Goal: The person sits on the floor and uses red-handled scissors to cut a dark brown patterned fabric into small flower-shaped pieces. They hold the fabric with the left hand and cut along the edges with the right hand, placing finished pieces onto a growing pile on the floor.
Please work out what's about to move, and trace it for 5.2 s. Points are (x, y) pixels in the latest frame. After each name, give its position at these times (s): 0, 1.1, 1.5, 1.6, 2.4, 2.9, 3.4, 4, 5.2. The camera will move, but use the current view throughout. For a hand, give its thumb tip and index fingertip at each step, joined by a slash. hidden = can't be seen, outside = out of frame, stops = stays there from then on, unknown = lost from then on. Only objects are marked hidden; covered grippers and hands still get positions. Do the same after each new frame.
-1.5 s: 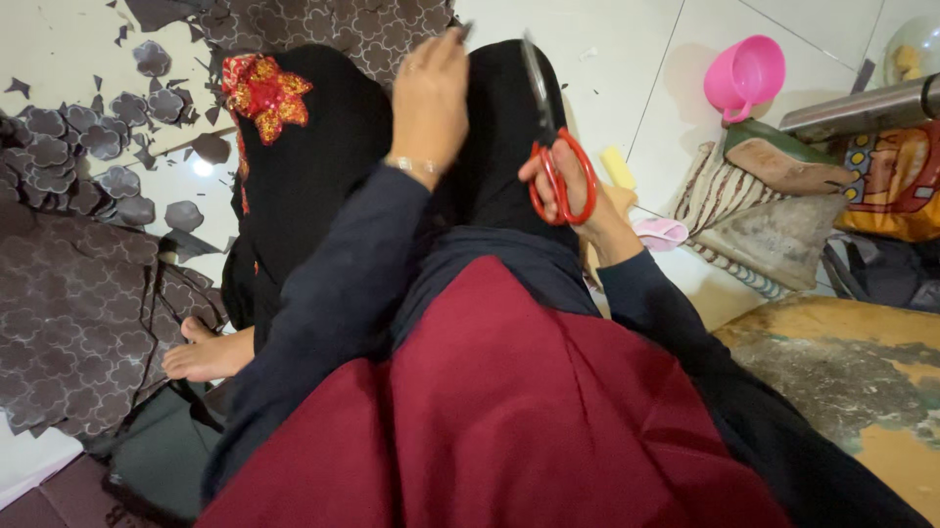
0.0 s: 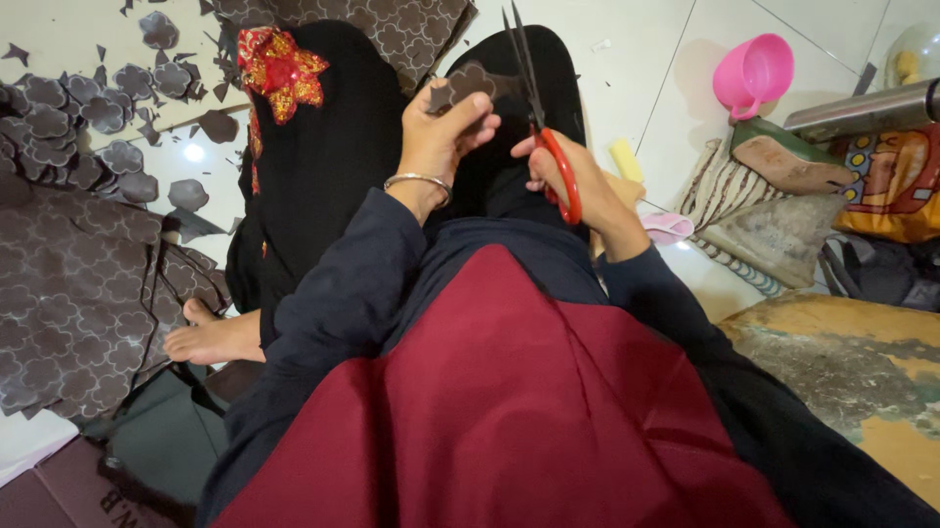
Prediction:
red-handled scissors: (540, 129) (505, 141) (506, 144) (508, 145) (524, 146) (532, 146) (526, 149) (531, 151) (533, 159)
left hand: (482, 99)/(470, 93) (472, 88)/(464, 85) (473, 92)/(466, 89) (474, 93)/(468, 90) (478, 96)/(467, 94) (477, 96)/(470, 94) (476, 95)/(471, 91) (476, 98)/(468, 89) (459, 81)/(450, 70)
right hand: (532, 153)/(521, 150) (503, 167)/(482, 161) (512, 168)/(493, 173) (513, 167)/(499, 175) (536, 169)/(525, 183) (542, 168)/(543, 187) (539, 166)/(532, 191) (553, 170)/(537, 198) (553, 176)/(546, 211)

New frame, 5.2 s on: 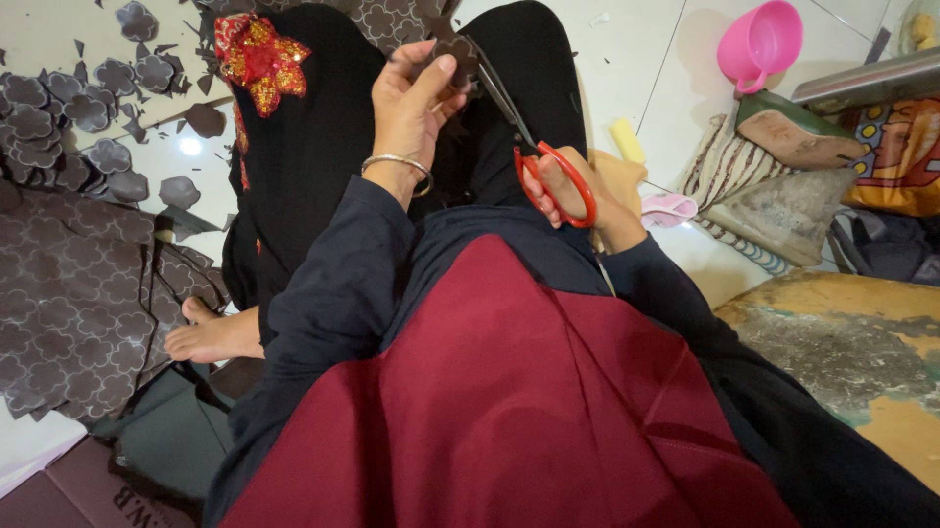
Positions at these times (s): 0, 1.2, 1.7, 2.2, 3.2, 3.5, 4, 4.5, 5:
small brown flower-patterned fabric piece: (457, 59) (474, 77) (464, 76) (464, 78) (463, 76) (460, 79) (476, 92) stops
left hand: (450, 63)/(441, 52) (483, 94)/(472, 94) (481, 85)/(472, 87) (481, 83)/(453, 100) (478, 79)/(468, 83) (476, 83)/(466, 86) (489, 106)/(487, 107) stops
right hand: (550, 160)/(545, 196) (525, 174)/(525, 169) (521, 168)/(512, 171) (526, 166)/(511, 170) (521, 156)/(536, 178) (531, 174)/(533, 173) (531, 178)/(533, 165) (537, 177)/(545, 180) (538, 171)/(545, 182)

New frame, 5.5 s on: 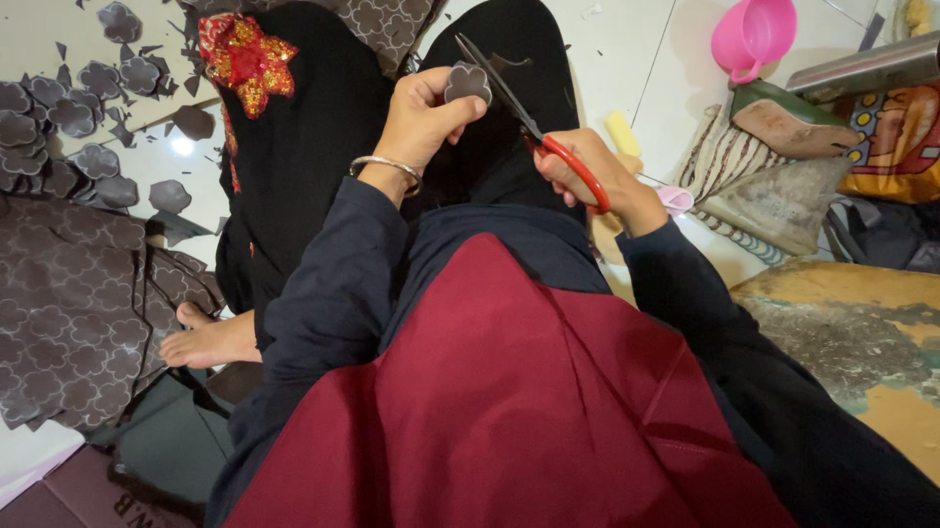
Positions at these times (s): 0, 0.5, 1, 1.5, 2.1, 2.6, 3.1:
red-handled scissors: (538, 135) (538, 132) (545, 136) (565, 131) (545, 141) (549, 144) (558, 137)
left hand: (478, 103)/(479, 100) (470, 77)/(468, 76) (473, 80)/(470, 78) (477, 90)/(474, 89) (482, 95)/(479, 97) (482, 96)/(482, 98) (477, 91)/(476, 91)
right hand: (543, 161)/(553, 177) (531, 155)/(548, 173) (549, 162)/(558, 176) (562, 164)/(561, 168) (552, 167)/(552, 181) (560, 165)/(563, 184) (549, 156)/(566, 176)

